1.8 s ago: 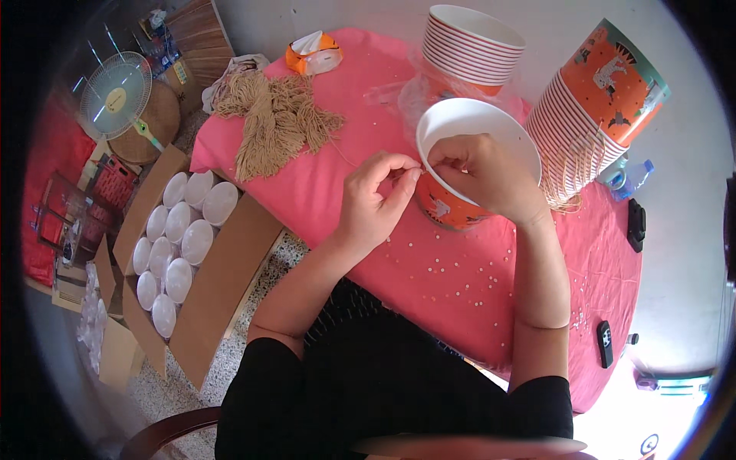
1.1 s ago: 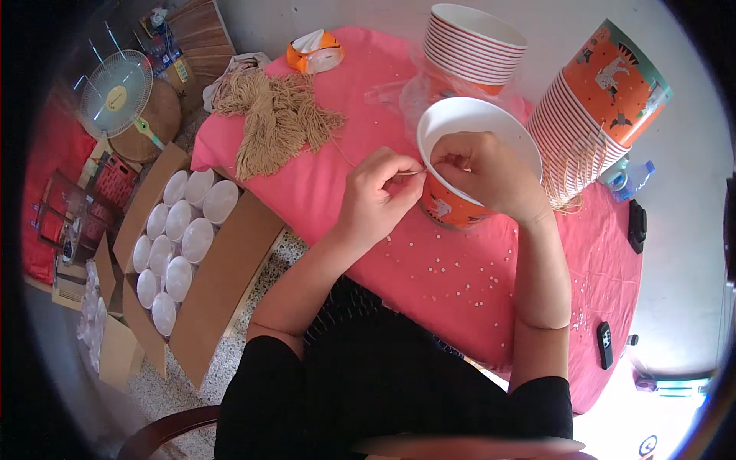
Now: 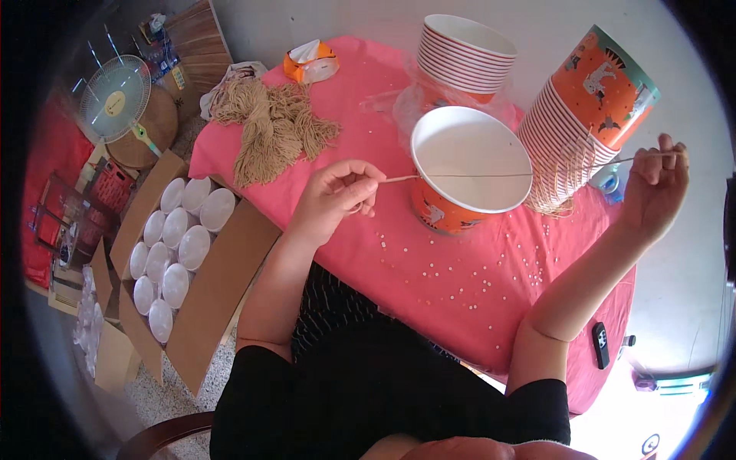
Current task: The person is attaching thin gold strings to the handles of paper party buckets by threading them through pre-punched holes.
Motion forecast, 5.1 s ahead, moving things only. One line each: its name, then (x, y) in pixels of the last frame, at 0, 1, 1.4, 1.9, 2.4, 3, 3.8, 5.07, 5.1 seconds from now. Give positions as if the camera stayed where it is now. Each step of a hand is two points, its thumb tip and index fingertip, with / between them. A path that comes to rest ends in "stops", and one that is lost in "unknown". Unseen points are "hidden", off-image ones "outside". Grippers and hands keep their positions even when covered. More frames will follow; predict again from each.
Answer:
thin gold string: (506, 175) (448, 187) (461, 174) (433, 168) (435, 162) (420, 170) (466, 172) (444, 207) (444, 207)
left hand: (371, 185)/(380, 179) (395, 170)/(407, 167) (437, 182)/(440, 169) (415, 161)/(424, 162) (415, 166)/(419, 164) (404, 177)/(403, 173) (432, 183)/(438, 182) (432, 191)/(431, 184) (433, 191)/(431, 183)
right hand: (683, 159)/(676, 147) (480, 206)/(480, 202) (477, 178)/(470, 172) (465, 159)/(467, 150) (458, 175)/(462, 166) (443, 183)/(443, 172) (486, 176)/(494, 166) (445, 180)/(449, 189) (445, 180)/(449, 190)

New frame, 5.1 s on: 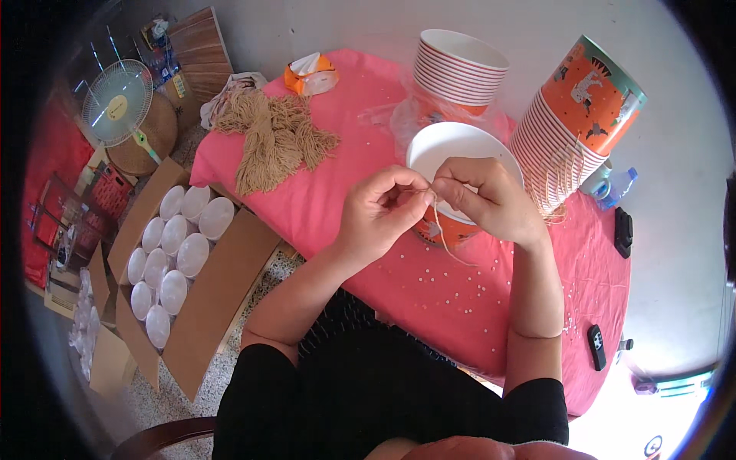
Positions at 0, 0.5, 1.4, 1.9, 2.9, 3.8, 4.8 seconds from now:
thin gold string: (437, 213) (433, 213) (434, 210) (433, 209) (441, 191) (438, 180) (504, 144)
left hand: (426, 197)/(424, 190) (417, 187)/(419, 184) (407, 178)/(412, 177) (408, 178)/(413, 177) (410, 190)/(413, 183) (426, 182)/(422, 176) (442, 237)/(450, 214)
right hand: (437, 187)/(442, 196) (433, 190)/(438, 187) (432, 190)/(430, 176) (434, 186)/(432, 175) (457, 168)/(463, 163) (452, 184)/(455, 176) (534, 138)/(542, 140)

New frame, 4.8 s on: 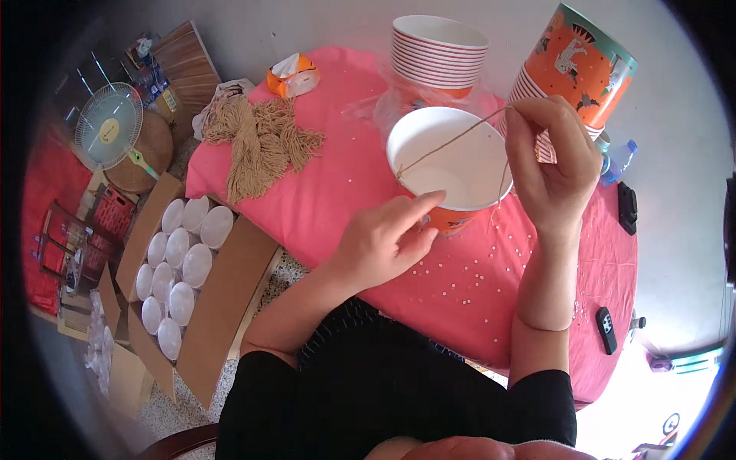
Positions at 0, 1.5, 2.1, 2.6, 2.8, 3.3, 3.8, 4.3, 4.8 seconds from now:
orange paper bucket with white interior: (447, 168) (442, 199) (442, 200) (444, 201) (443, 197) (411, 147) stops
thin gold string: (477, 123) (466, 120) (471, 124) (488, 113) (496, 92) (463, 117) (460, 116) (474, 110) (418, 138)
left hand: (429, 228)/(435, 203) (415, 129)/(412, 116) (428, 134)/(419, 132) (409, 150)/(409, 136) (416, 248)/(419, 226) (410, 176)/(421, 160) (440, 180)/(455, 173) (450, 209)/(467, 201) (390, 183)/(392, 170)
right hand: (511, 114)/(519, 114) (491, 122)/(492, 117) (487, 127)/(489, 122) (502, 111)/(500, 107) (515, 101)/(509, 89) (504, 146)/(495, 125) (503, 130)/(492, 117) (525, 107)/(512, 91) (461, 129)/(459, 92)

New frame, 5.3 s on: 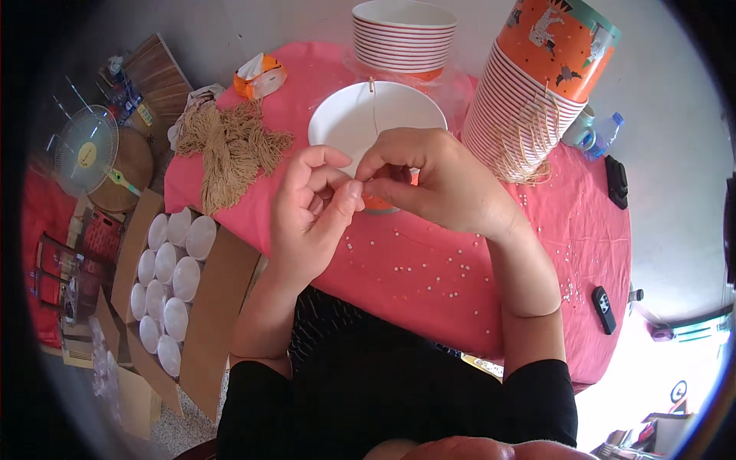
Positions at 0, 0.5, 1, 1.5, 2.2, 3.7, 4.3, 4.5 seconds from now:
orange paper bucket with white interior: (377, 138) (379, 143) (403, 130) (401, 130) (400, 134) (405, 162) stops
thin gold string: (375, 124) (372, 149) (417, 128) (420, 130) (421, 127) (374, 188) (383, 174) (388, 179)
left hand: (354, 188)/(342, 157) (367, 198)/(361, 185) (356, 215)/(362, 206) (356, 215)/(360, 206) (359, 213)/(363, 203) (319, 171)/(334, 135) (353, 174)/(361, 170) (361, 165)/(360, 161)
right hand: (374, 187)/(365, 180) (403, 166)/(398, 161) (403, 201)/(404, 196) (397, 206)/(401, 202) (396, 209)/(400, 204) (387, 166)/(373, 153) (397, 160)/(390, 149) (409, 172)/(392, 149)

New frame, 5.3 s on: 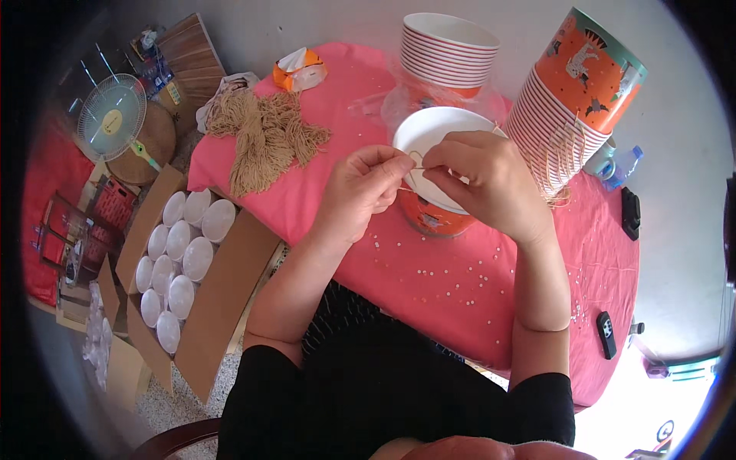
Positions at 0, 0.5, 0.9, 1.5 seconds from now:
thin gold string: (415, 167) (426, 177) (411, 176) (418, 182)
left hand: (406, 161)/(410, 165) (407, 184)/(411, 180) (405, 188)/(414, 179) (411, 185)/(406, 183)
right hand: (435, 174)/(438, 164) (452, 173)/(453, 164) (426, 179)/(428, 172) (421, 177)/(423, 181)

